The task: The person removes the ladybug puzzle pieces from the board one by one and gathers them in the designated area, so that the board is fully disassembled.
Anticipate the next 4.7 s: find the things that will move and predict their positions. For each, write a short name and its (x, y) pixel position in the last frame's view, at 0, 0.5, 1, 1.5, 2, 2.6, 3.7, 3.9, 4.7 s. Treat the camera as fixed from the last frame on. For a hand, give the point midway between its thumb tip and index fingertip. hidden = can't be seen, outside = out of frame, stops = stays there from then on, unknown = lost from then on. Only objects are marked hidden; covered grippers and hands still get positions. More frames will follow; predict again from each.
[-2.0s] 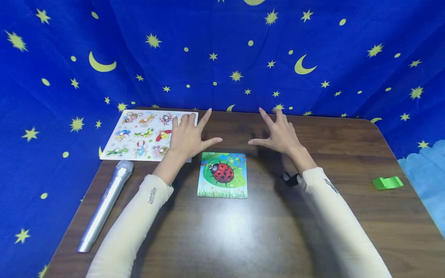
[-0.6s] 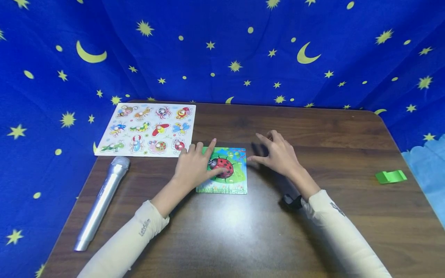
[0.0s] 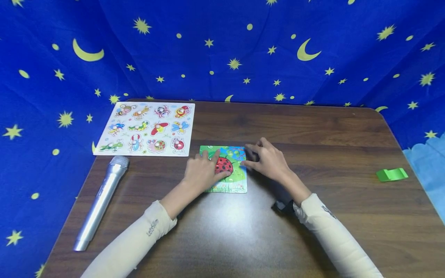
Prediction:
blue and green corner puzzle piece: (236, 155) (236, 155) (236, 155) (235, 154) (236, 153) (264, 149) (314, 153) (315, 155) hidden
left hand: (224, 161) (224, 162) (224, 162) (224, 163) (224, 163) (225, 163) (224, 163) (225, 163) (214, 160)
right hand: (242, 155) (237, 158) (236, 159) (236, 157) (237, 157) (265, 151) (316, 154) (316, 156) (286, 151)

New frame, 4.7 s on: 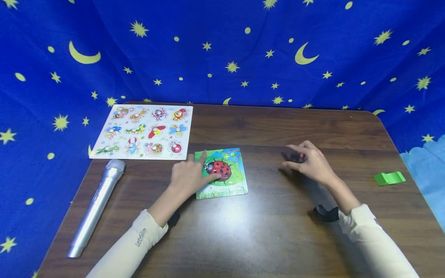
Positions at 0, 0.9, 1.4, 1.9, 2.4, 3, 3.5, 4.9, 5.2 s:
blue, green and red edge puzzle piece: (219, 158) (219, 158) (219, 158) (219, 157) (218, 157) (219, 157) (227, 155) (286, 153) (287, 154)
right hand: (284, 155) (223, 161) (221, 161) (221, 160) (219, 161) (218, 160) (226, 155) (287, 154) (287, 155)

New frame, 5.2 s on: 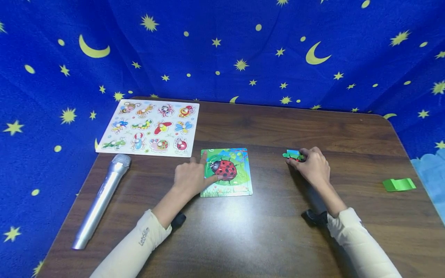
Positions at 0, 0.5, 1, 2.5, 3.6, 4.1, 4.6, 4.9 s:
green corner puzzle piece with ladybug eye: (213, 158) (213, 158) (213, 158) (211, 159) (227, 156) (252, 152) (266, 152) (267, 152)
right hand: (293, 156) (288, 154) (256, 157) (212, 161) (228, 157) (255, 154) (270, 153) (271, 153)

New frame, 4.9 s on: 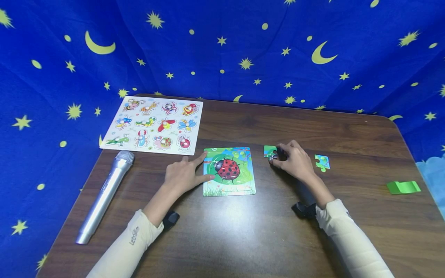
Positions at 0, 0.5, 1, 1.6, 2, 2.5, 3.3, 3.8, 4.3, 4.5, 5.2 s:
light green and red edge puzzle piece: (241, 170) (241, 170) (241, 170) (241, 170) (242, 170) (242, 169) (242, 168) (257, 168) (299, 173) (309, 177) (324, 181)
left hand: (209, 165) (208, 165) (225, 173) (226, 176) stops
right hand: (274, 153) (267, 156) (243, 170) (242, 172) (242, 172) (242, 172) (242, 170) (256, 169) (297, 175) (309, 177) (321, 181)

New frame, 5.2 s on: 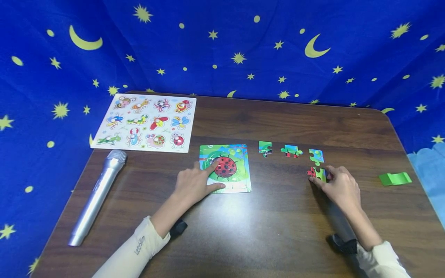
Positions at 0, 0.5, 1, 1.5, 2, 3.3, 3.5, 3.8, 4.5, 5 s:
red black-spotted puzzle piece: (225, 167) (225, 167) (225, 167) (225, 167) (227, 167) (243, 168) (258, 168) (274, 168) (293, 171) (292, 171)
right hand: (316, 175) (275, 170) (225, 167) (223, 167) (222, 167) (241, 169) (255, 169) (273, 170) (291, 171) (282, 173)

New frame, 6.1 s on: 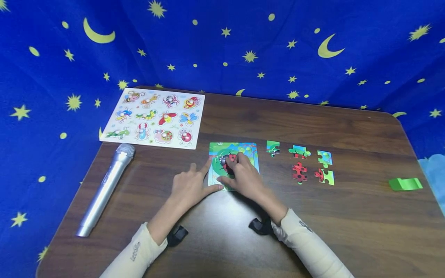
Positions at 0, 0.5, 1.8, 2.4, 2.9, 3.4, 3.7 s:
dark green edge puzzle piece with ladybug face: (220, 165) (220, 164) (222, 162) (254, 161) (271, 163) stops
right hand: (220, 169) (219, 171) (218, 168) (254, 165) (270, 170) (269, 168) (264, 167)

